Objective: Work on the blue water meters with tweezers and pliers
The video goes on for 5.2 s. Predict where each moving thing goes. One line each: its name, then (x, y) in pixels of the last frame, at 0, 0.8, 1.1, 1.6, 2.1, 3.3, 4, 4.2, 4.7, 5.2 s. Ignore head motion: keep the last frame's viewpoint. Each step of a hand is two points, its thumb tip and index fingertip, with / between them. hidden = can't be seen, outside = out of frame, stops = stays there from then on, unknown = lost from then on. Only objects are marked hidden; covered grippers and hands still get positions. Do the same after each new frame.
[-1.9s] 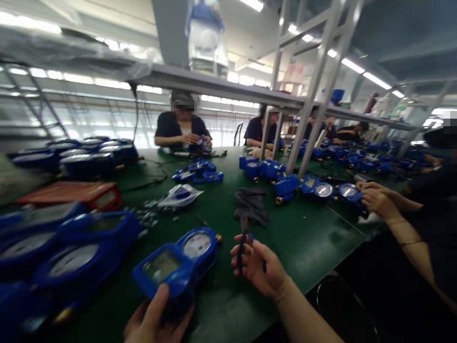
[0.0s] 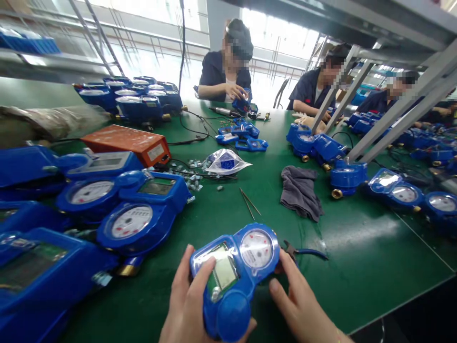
blue water meter: (234, 273) (233, 302) (234, 306) (225, 316) (222, 315) (226, 307) (240, 297) (237, 300) (224, 320) (232, 309)
metal tweezers: (249, 203) (243, 206) (298, 239) outside outside (246, 334) (299, 305) (292, 291) outside outside
left hand: (236, 310)/(211, 259) (214, 328)/(203, 264) (219, 330)/(202, 265) outside outside (240, 340)/outside outside outside/(222, 312) (221, 256)/(235, 254) unknown
right hand: (275, 282)/(278, 246) (247, 206)/(251, 200) (280, 238)/(282, 237) outside (253, 335)/outside (246, 326)/(242, 340) (290, 288)/(283, 294) (292, 269)/(283, 277) outside outside

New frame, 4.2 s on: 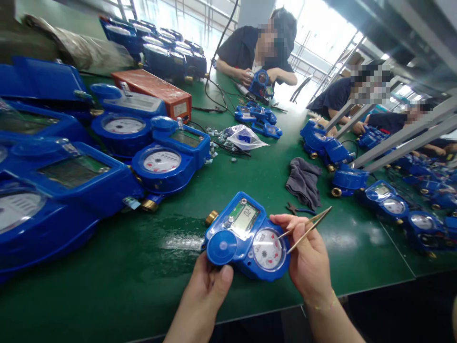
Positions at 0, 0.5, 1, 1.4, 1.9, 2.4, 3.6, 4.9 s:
blue water meter: (247, 240) (237, 249) (246, 242) (253, 236) (253, 232) (252, 230) (254, 236) (256, 231)
metal tweezers: (308, 229) (293, 312) (326, 289) (293, 250) (294, 247) (294, 244) (287, 254) (351, 271)
left hand: (235, 266)/(227, 251) (242, 201)/(248, 207) unknown
right hand: (301, 223)/(292, 228) (272, 312)/(261, 309) (282, 279)/(274, 277) (270, 252)/(265, 253) (269, 251)/(266, 253) (268, 247)/(264, 250) (265, 257)/(258, 261) (320, 262)/(311, 261)

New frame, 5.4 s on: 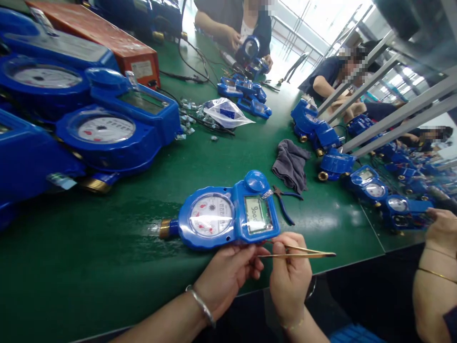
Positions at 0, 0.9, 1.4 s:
metal tweezers: (298, 254) (301, 271) (295, 255)
left hand: (261, 246)/(263, 247) (258, 245)/(264, 256) (258, 246)/(261, 261)

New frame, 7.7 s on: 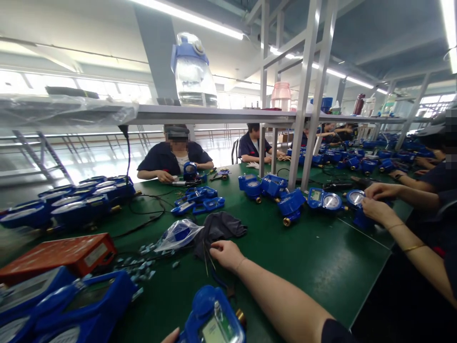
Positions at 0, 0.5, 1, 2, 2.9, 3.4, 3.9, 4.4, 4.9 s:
blue water meter: hidden hidden (250, 226) (262, 195) (268, 212) stops
blue water meter: (82, 314) (82, 314) (82, 314) (82, 314) (82, 314) outside outside outside outside
metal tweezers: (208, 257) (211, 275) stops
right hand: (211, 253)/(212, 248) (252, 251)/(247, 249) (290, 219)/(283, 218) (277, 221)/(272, 220) (228, 304)/(230, 288) (240, 296)/(237, 288) (236, 287)/(233, 277) (272, 327)/(269, 318) outside/(264, 304)

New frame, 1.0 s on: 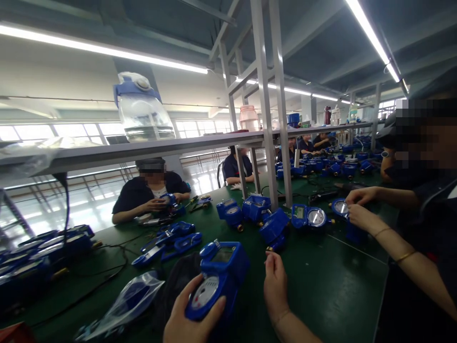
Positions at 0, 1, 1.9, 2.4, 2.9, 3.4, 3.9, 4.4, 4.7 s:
blue water meter: (216, 281) (242, 226) (248, 248) stops
left hand: (225, 285)/(206, 272) (255, 229)/(241, 228) unknown
right hand: (270, 257)/(265, 255) (256, 262)/(251, 261) outside outside outside outside outside outside outside

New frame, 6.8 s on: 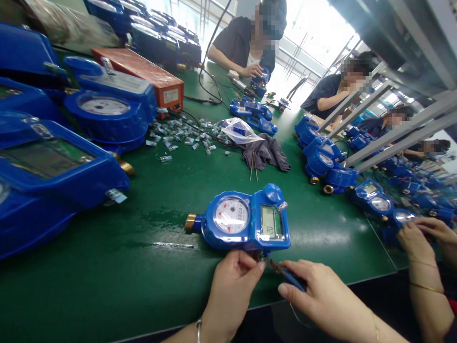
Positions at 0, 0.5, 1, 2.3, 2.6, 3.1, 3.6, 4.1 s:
blue-handled pliers: (286, 273) (282, 276) (281, 276) (277, 275) (282, 284) (309, 256) (314, 236) (317, 274)
left hand: (263, 263)/(252, 269) (260, 265)/(255, 271) (259, 264)/(255, 270) (257, 265)/(256, 270) (258, 265)/(257, 271) (217, 252)/(222, 252) (277, 247)/(265, 209) (259, 215)/(266, 213)
right hand: (284, 289)/(282, 279) (278, 291)/(281, 289) (279, 287)/(290, 297) (277, 281)/(285, 292) (279, 290)/(287, 299) (295, 255)/(289, 250) (302, 230)/(292, 225) (306, 272)/(285, 267)

